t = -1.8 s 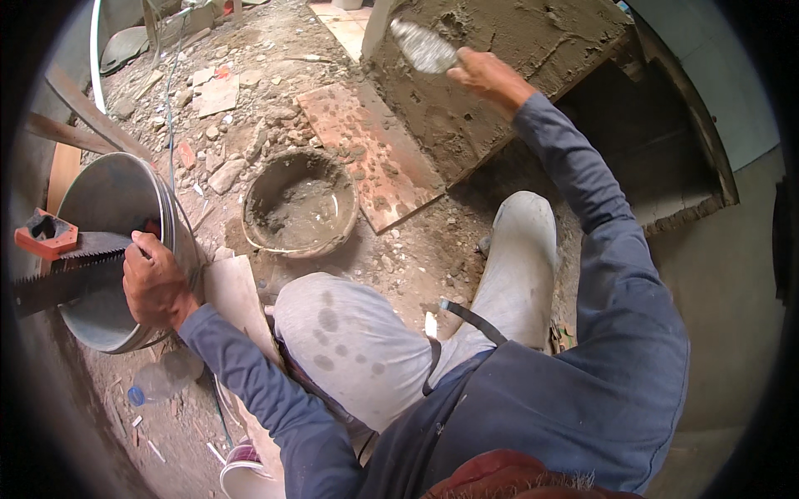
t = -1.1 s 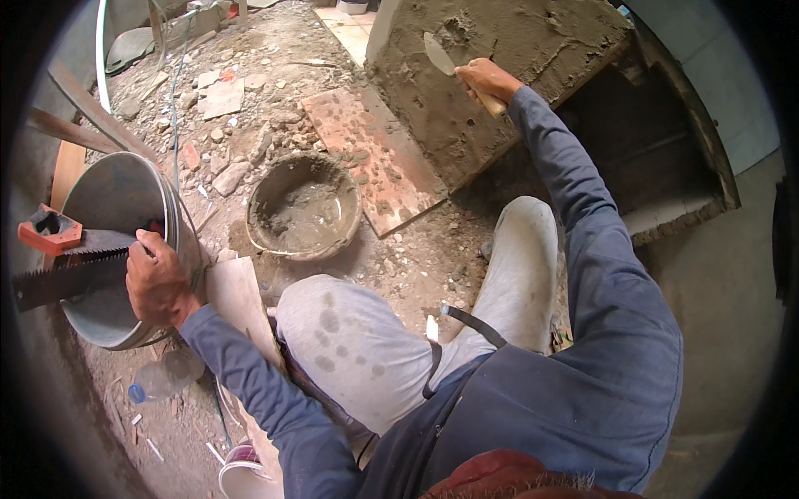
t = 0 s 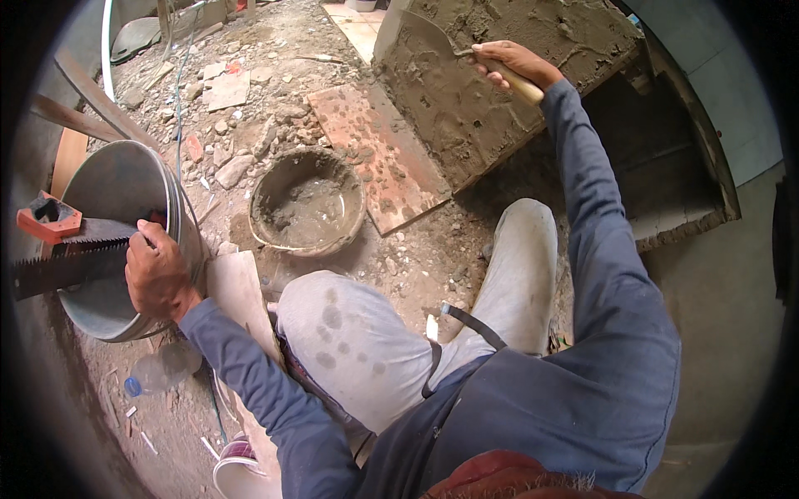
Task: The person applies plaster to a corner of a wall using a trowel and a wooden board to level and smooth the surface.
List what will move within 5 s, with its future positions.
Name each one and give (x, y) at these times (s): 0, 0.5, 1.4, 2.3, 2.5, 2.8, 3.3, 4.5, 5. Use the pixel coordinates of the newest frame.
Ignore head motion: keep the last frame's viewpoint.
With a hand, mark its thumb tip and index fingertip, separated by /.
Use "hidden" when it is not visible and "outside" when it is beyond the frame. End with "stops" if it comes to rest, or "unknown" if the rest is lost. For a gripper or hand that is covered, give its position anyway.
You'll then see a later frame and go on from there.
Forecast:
metal trowel with wooden handle: (459, 54) (423, 90) (344, 157) (386, 99) (326, 184) (328, 220) (371, 119) outside (616, 8)
right hand: (482, 42)/(479, 55) (443, 103)/(441, 93) (361, 174)/(359, 159) (409, 106)/(402, 101) (345, 190)/(342, 187) (343, 227)/(338, 218) (387, 141)/(392, 128) outside/(544, 10) (621, 14)/(632, 35)

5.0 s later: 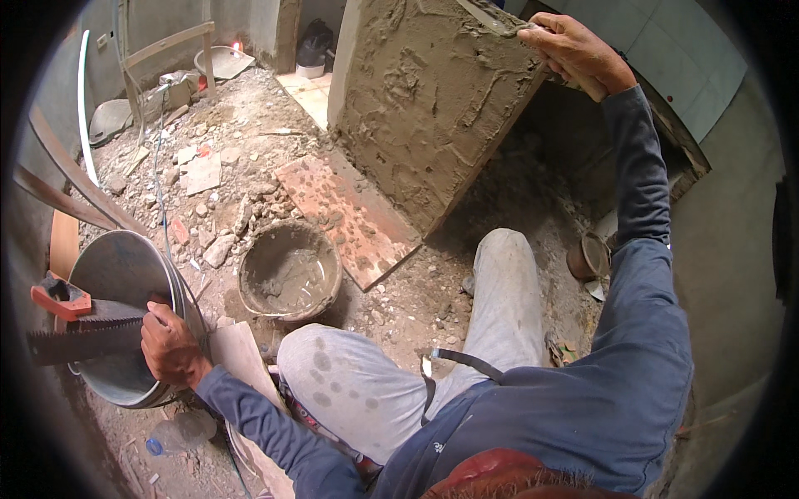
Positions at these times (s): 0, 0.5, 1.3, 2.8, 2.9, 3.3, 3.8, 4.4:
metal trowel with wooden handle: (518, 29) (554, 17) (535, 21) (328, 268) stops
long wooden plastering float: (247, 379) (247, 379) (247, 379) (247, 379) (247, 379) (247, 379) (265, 396) (442, 107)
left hand: (152, 303)/(159, 324) (152, 303)/(160, 322) (151, 300)/(156, 319) (142, 381)/(138, 377) (152, 421)/(155, 422) (254, 436)/(249, 449) (268, 441)/(242, 454) (441, 132)/(410, 150)
right hand: (522, 33)/(539, 49) outside/(536, 3) (539, 22)/(544, 31) (383, 203)/(388, 193) (404, 196)/(417, 188) (392, 195)/(404, 187) (448, 134)/(434, 121) (571, 81)/(576, 72)

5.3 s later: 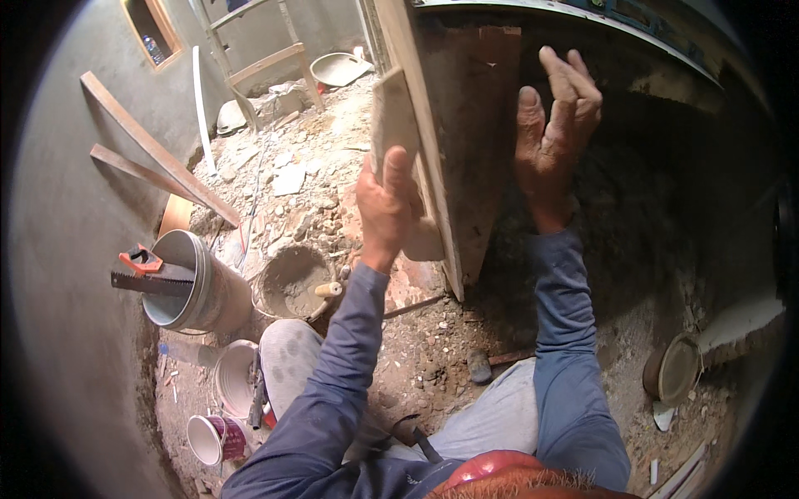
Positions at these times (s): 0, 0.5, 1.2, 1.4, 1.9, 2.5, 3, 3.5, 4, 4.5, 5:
long wooden plastering float: (415, 143) (444, 132) (394, 73) (395, 108) (415, 113) (401, 82) (457, 186) (356, 226) (355, 221) (354, 225) (340, 221)
left hand: (396, 151)/(407, 175) (421, 199)/(425, 191) (363, 31)/(373, 60) (375, 85)/(387, 113) (392, 98)/(401, 112) (369, 37)/(383, 61) (434, 221)/(440, 222) (346, 227)/(359, 238) (347, 230)/(358, 238) (344, 231)/(355, 239) (331, 229)/(342, 238)
right hand: (521, 89)/(542, 54) outside outside outside outside outside outside (362, 12)/(364, 13) (389, 14)/(400, 9) outside outside

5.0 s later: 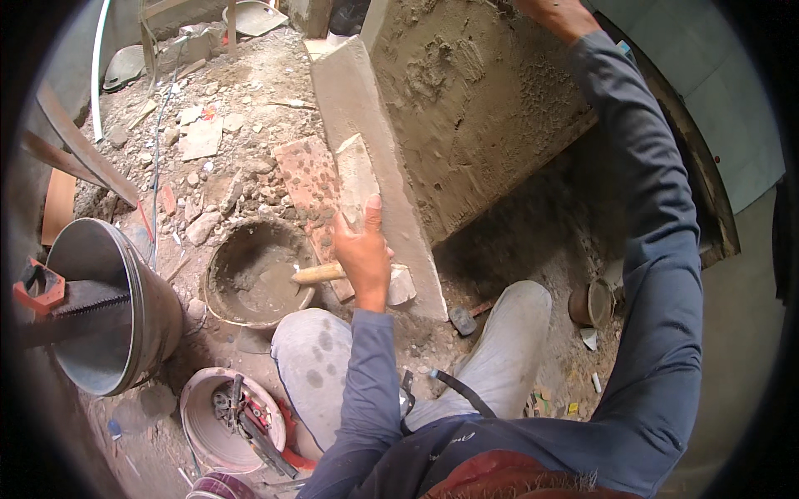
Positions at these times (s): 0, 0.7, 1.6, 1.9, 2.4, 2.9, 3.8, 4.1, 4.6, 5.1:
long wooden plastering float: (377, 187) (382, 188) (509, 128) (500, 101) (457, 58) (401, 19) (491, 92) (519, 126) (480, 57) (427, 21)
left hand: (373, 197)/(363, 209) (380, 200)/(367, 209) (500, 159)/(481, 162) (503, 104)/(474, 112) (453, 12)/(439, 38) outside/(386, 4) (493, 77)/(471, 90) (518, 142)/(490, 134) (485, 3)/(464, 26) outside
right hand: outside outside (645, 72)/(619, 45) (652, 74)/(623, 43) (659, 78)/(637, 43) (657, 85)/(629, 45) (659, 75)/(639, 52) (651, 69)/(635, 47) stops

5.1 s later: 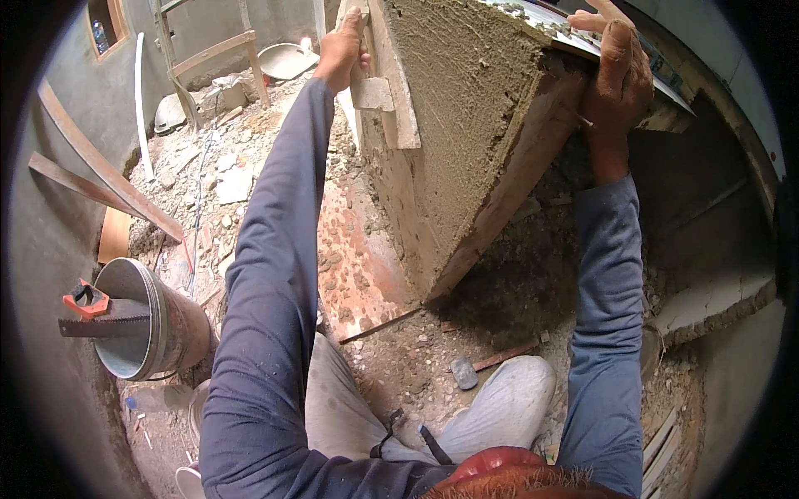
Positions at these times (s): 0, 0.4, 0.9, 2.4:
long wooden plastering float: (382, 56) (388, 107) (423, 101) (423, 185)
left hand: (360, 9)/(360, 35) (364, 75)/(372, 95) (400, 34)/(402, 75) (398, 128)/(402, 157)

